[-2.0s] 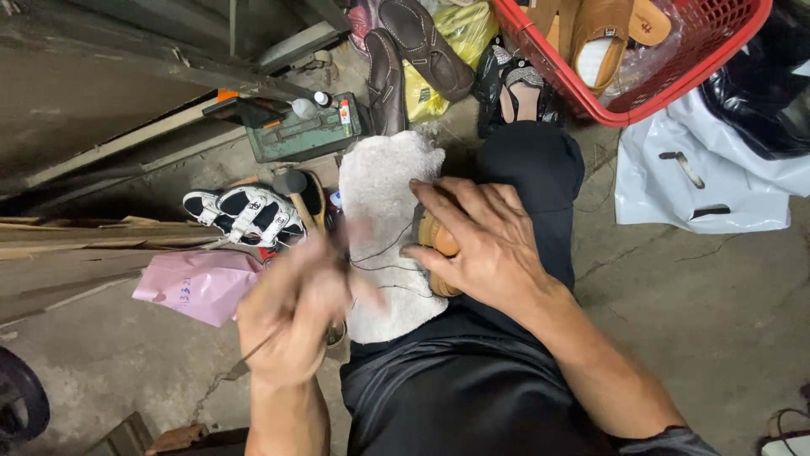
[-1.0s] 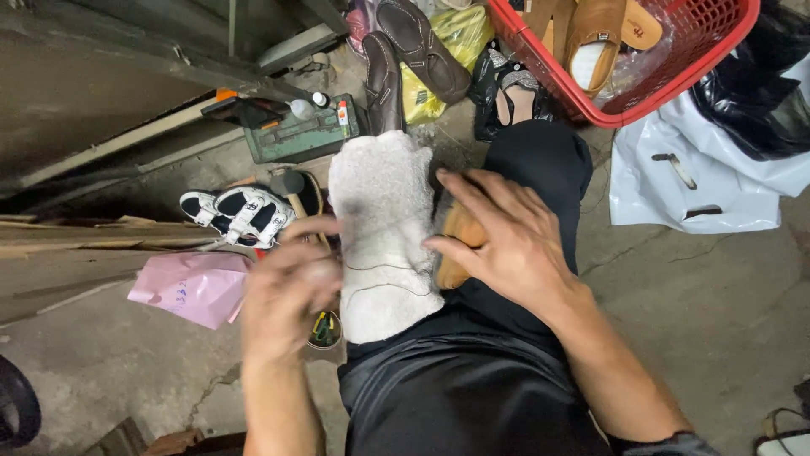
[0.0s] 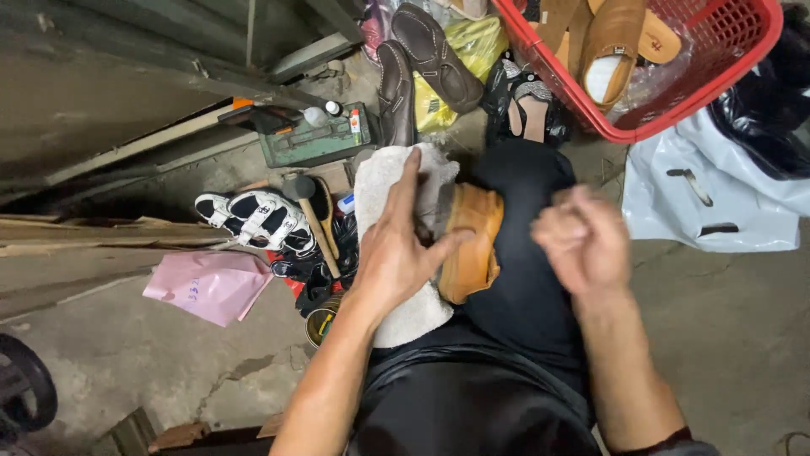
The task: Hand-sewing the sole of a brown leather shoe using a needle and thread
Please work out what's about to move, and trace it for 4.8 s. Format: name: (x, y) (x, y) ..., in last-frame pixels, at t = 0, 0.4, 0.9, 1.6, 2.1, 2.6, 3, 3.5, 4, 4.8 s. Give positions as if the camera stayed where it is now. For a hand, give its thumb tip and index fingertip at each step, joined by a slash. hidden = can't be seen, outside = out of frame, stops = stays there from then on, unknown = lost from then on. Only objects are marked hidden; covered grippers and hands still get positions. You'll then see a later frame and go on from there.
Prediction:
tan leather shoe: (466, 241) (466, 233) (466, 233) (456, 234) (455, 239) (450, 237) (452, 236) (452, 233) (452, 231) (443, 237)
wooden-handled sewing awl: (421, 231) hidden hidden (396, 252) (380, 259) (334, 269) (377, 266) (339, 206) (392, 237) (393, 233)
dark sewing thread: (392, 226) (407, 219) (441, 203) (381, 220) (417, 226) (396, 243) (402, 240) (397, 234) stops
left hand: (473, 236)/(414, 149) (404, 254)/(407, 242) (411, 216)/(416, 222) (438, 234)/(413, 268) (413, 230)/(410, 240) (351, 273)/(343, 247) (420, 259)/(398, 227) (373, 197)/(370, 202) (384, 271)/(394, 236) (368, 275)/(390, 238)
right hand: (573, 193)/(591, 226) (616, 237)/(630, 228) (521, 268)/(513, 283) (505, 278)/(500, 302) (514, 270)/(515, 235) (439, 240)/(438, 223) (444, 241)/(441, 222) (444, 236)/(438, 216) (446, 236)/(437, 215) (436, 236)/(427, 217)

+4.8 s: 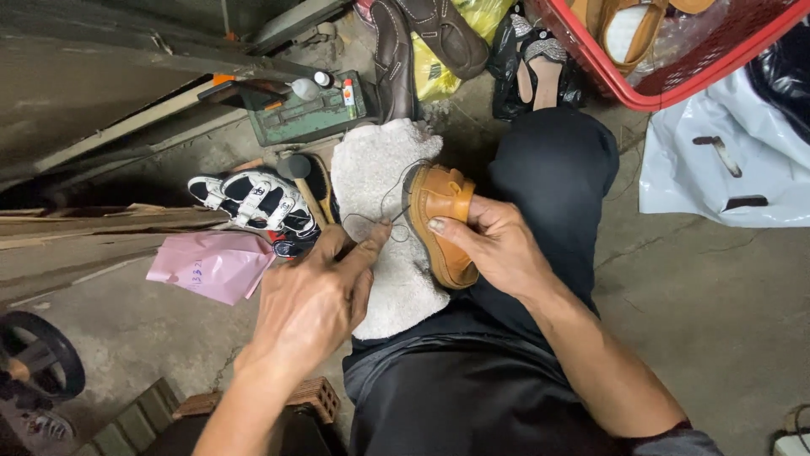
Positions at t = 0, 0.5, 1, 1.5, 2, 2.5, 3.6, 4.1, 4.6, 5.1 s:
tan leather shoe: (443, 224) (438, 216) (437, 224) (427, 244) (427, 244) (420, 241) (440, 233) (443, 234) (461, 233) (439, 235)
wooden-handled sewing awl: (387, 223) (385, 212) (388, 214) (356, 231) (357, 239) (356, 234) (296, 243) (316, 245) (335, 248) hidden
dark sewing thread: (390, 209) (390, 209) (390, 209) (390, 209) (368, 247) (378, 224) (408, 190) (388, 217) (406, 215) (400, 210)
left hand: (361, 269)/(384, 229) (329, 228)/(396, 200) (356, 238)/(384, 231) (334, 246)/(351, 249) (338, 258)/(352, 258) (349, 242)/(359, 247) (384, 236)/(385, 236) (314, 257)/(262, 262) (376, 246)/(369, 245) (382, 255)/(395, 261)
right hand: (434, 225)/(425, 203) (421, 225)/(418, 221) (443, 245)/(442, 228) (503, 228)/(503, 218) (570, 306)/(553, 302) (422, 223)/(410, 228) (462, 235)/(446, 230) (482, 226)/(462, 222) (587, 216)/(595, 196) (410, 234)/(410, 183)

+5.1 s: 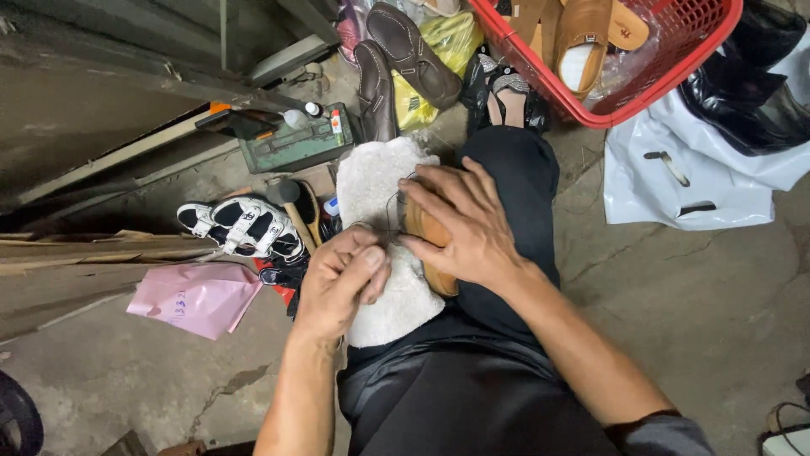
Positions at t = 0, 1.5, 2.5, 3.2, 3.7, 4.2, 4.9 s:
tan leather shoe: (428, 237) (453, 231) stops
wooden-handled sewing awl: hidden hidden hidden (380, 219) (407, 207) (157, 362) (388, 270)
dark sewing thread: (391, 213) (391, 222) (394, 211) (398, 192) (386, 176) (387, 239) (419, 248)
left hand: (377, 250)/(389, 257) (394, 296)/(412, 315) (353, 229)/(366, 227) (391, 215)/(392, 216) (416, 209)/(424, 202) (100, 335)/(105, 369) (414, 250)/(426, 243)
right hand: (401, 236)/(400, 186) (562, 165)/(553, 187) (569, 171)/(557, 186) (589, 171)/(574, 185) (594, 177)/(580, 190) (634, 145)/(644, 171) (500, 240)/(495, 240)

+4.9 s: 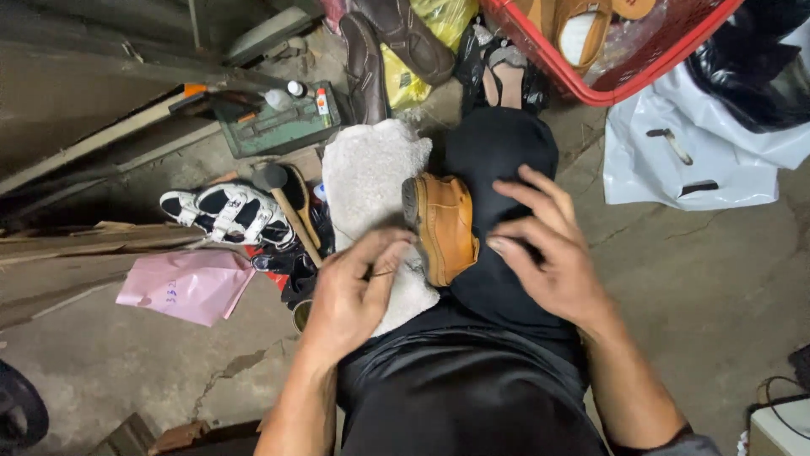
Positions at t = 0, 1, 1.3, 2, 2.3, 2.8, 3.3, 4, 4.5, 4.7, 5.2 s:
tan leather shoe: (442, 228) (442, 228) (406, 255) (403, 234) (409, 239) (412, 255) (404, 249) (408, 242) (414, 251) stops
wooden-handled sewing awl: (375, 272) (372, 279) hidden hidden hidden hidden (352, 322) (337, 305) (328, 295) hidden hidden
dark sewing thread: (408, 247) (407, 242) (357, 246) (392, 247) (394, 237) (341, 240) (377, 232) (345, 245) (388, 246) (371, 239) (386, 276)
left hand: (402, 251)/(414, 243) (404, 245)/(414, 246) (371, 266)/(385, 262) (367, 231)/(384, 231) (374, 231)/(389, 235) (378, 250)/(392, 254) (340, 254)/(360, 244) (370, 263)/(387, 253) (353, 274)/(347, 249) (333, 288)/(332, 263) (361, 257)/(371, 247)
right hand: (492, 238)/(488, 237) (520, 242)/(502, 261) (431, 249)/(433, 270) (429, 241)/(453, 268) (432, 248)/(455, 273) (437, 257)/(446, 268) (438, 245)/(440, 260) (448, 258)/(462, 277) (468, 256)/(445, 244) (414, 277)/(425, 241) (412, 229)/(417, 211)

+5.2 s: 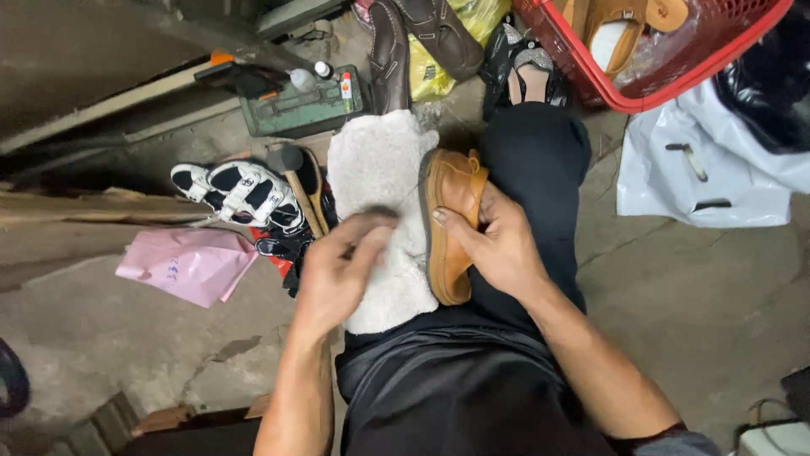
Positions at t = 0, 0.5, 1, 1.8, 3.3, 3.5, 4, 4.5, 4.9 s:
tan leather shoe: (452, 224) (437, 217) (450, 213) (445, 220) (441, 224) (436, 226) (446, 222) (446, 221) (440, 217)
wooden-handled sewing awl: hidden hidden (398, 188) hidden (335, 260) (322, 256) (396, 204) (399, 195) (402, 188)
dark sewing thread: (408, 257) hidden hidden (387, 177) (375, 208) (359, 202) stops
left hand: (392, 232)/(401, 223) (384, 63)/(406, 104) (432, 187)/(409, 159) (423, 196)/(401, 203) (344, 253)/(337, 233) (322, 256)/(307, 220) (372, 243)/(388, 209) (365, 242)/(391, 201) (366, 236)/(395, 195)
right hand: (441, 210)/(447, 192) (431, 203)/(441, 192) (555, 201)/(538, 189) (591, 197)/(568, 243) (429, 220)/(466, 223) (416, 220)/(436, 208) (432, 216)/(432, 197) (432, 218)/(434, 195) (432, 214)/(431, 188)

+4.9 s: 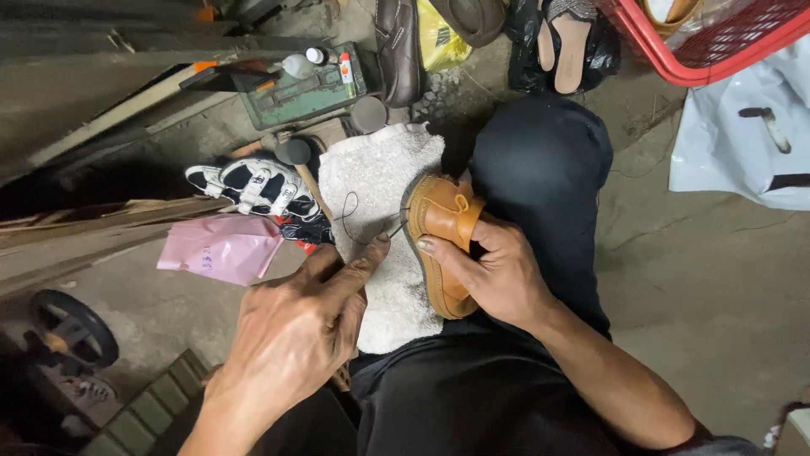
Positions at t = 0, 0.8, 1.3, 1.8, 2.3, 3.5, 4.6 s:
tan leather shoe: (443, 241) (452, 232) (442, 250) (442, 250) (431, 257) (448, 242) (460, 264)
wooden-handled sewing awl: (390, 233) (379, 229) (373, 227) (369, 233) (363, 226) hidden (416, 223)
dark sewing thread: (351, 218) (354, 211) (356, 205) (351, 237) (366, 188) (374, 179) (416, 175)
left hand: (351, 290)/(381, 243) (366, 244)/(428, 213) (350, 251)/(366, 225) (355, 251)/(364, 246) (354, 236)/(362, 240) (307, 243)/(254, 255) (455, 234)/(390, 131)
right hand: (428, 251)/(429, 218) (444, 237)/(445, 215) (618, 236)/(608, 224) (564, 398)/(543, 399) (434, 224)/(410, 222) (476, 208)/(466, 212) outside

